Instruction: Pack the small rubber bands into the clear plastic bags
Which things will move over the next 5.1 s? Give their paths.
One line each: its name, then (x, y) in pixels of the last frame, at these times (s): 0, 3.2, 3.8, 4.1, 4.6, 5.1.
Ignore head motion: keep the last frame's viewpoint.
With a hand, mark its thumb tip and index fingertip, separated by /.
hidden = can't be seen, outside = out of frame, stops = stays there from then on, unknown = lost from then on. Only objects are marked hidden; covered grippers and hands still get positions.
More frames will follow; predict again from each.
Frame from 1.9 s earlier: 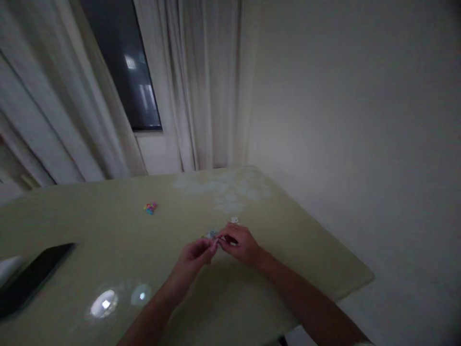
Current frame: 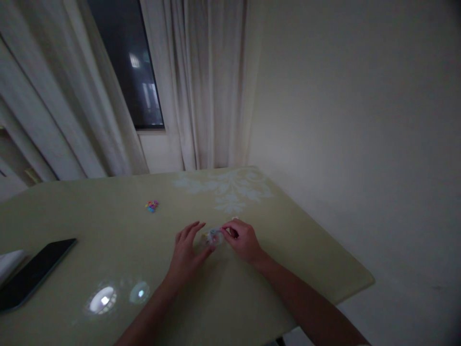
clear plastic lid with white label: (235, 219) (237, 219) (233, 225) (220, 237) stops
left hand: (210, 243)/(206, 226) (262, 326)/(282, 325) (215, 253)/(213, 228) (215, 250)/(211, 226) (214, 250)/(216, 232) (213, 249)/(218, 232)
right hand: (221, 229)/(221, 231) (232, 222)/(233, 216) (229, 231)/(229, 220) (220, 248)/(215, 235) stops

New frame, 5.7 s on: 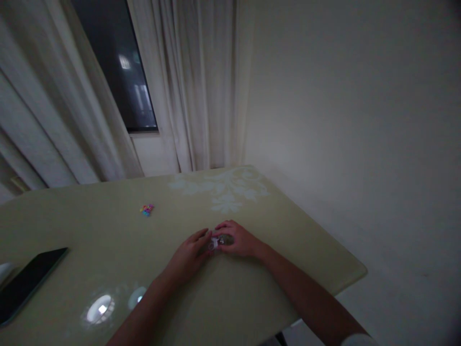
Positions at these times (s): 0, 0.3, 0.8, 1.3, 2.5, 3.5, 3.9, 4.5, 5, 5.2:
small clear plastic box of colorful bands: (214, 245) (214, 245) (215, 245) (216, 244) (216, 244) (216, 243) (222, 235) (255, 210) stops
clear plastic lid with white label: (216, 240) (216, 241) (217, 240) (218, 240) (217, 240) (217, 237) (222, 232) (255, 207) stops
left hand: (210, 249)/(215, 234) (209, 249)/(215, 234) (209, 249)/(214, 234) (207, 248)/(214, 234) (211, 248)/(214, 236) (202, 251)/(213, 244) (208, 251)/(215, 251) (220, 251)/(215, 258) (218, 249)/(212, 262) (216, 248)/(214, 257)
right hand: (218, 250)/(211, 236) (216, 250)/(211, 236) (215, 251)/(212, 237) (215, 251)/(211, 237) (214, 253)/(211, 238) (214, 249)/(210, 241) (226, 239)/(222, 232) (262, 211)/(259, 208) (267, 198)/(266, 200) (261, 187)/(258, 197)

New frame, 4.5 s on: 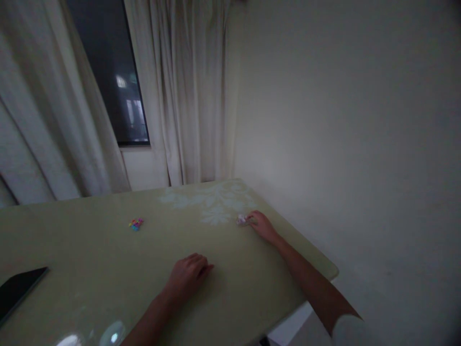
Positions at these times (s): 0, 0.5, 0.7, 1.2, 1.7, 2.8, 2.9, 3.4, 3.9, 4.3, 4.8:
small clear plastic box of colorful bands: (243, 221) (243, 221) (243, 221) (241, 222) (207, 245) (191, 242) (190, 242) (192, 245) (194, 244) (195, 245) (197, 246)
clear plastic lid with white label: (243, 218) (243, 218) (243, 218) (241, 218) (207, 240) (191, 239) (191, 239) (193, 242) (195, 240) stops
left hand: (210, 264)/(205, 273) (207, 263)/(201, 276) (205, 261)/(203, 272) (184, 261)/(201, 258) (198, 260)/(195, 237) (192, 243)/(188, 233) (194, 246)/(190, 234) (198, 251)/(189, 237) (198, 250)/(190, 228) (199, 255)/(192, 234) (200, 257)/(196, 238)
right hand: (250, 222)/(247, 220) (254, 209)/(253, 211) (248, 199)/(246, 208) (242, 213)/(241, 212) (205, 245)/(203, 236) (191, 251)/(190, 234) (192, 248)/(191, 235) (189, 249)/(194, 233) (193, 246)/(196, 236) (191, 252)/(194, 238) (191, 254)/(200, 245)

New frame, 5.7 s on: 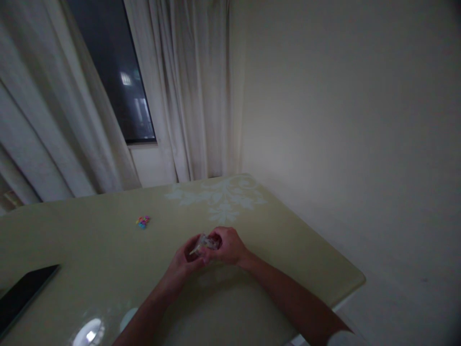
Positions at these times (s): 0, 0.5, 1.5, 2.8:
left hand: (209, 256)/(204, 235) (210, 256)/(205, 235) (203, 247)/(199, 233) (204, 247)/(201, 235)

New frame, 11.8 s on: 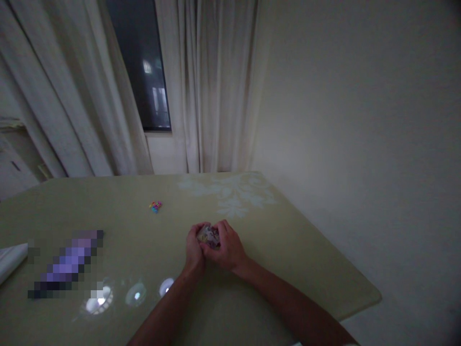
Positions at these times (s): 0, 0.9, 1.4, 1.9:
small clear plastic box of colorful bands: (209, 236) (212, 251) (212, 251) (211, 241)
clear plastic lid with white label: (209, 233) (212, 249) (212, 249) (211, 237)
right hand: (203, 245)/(211, 232) (203, 270)/(203, 237) (204, 272)/(202, 238) (202, 262)/(205, 228)

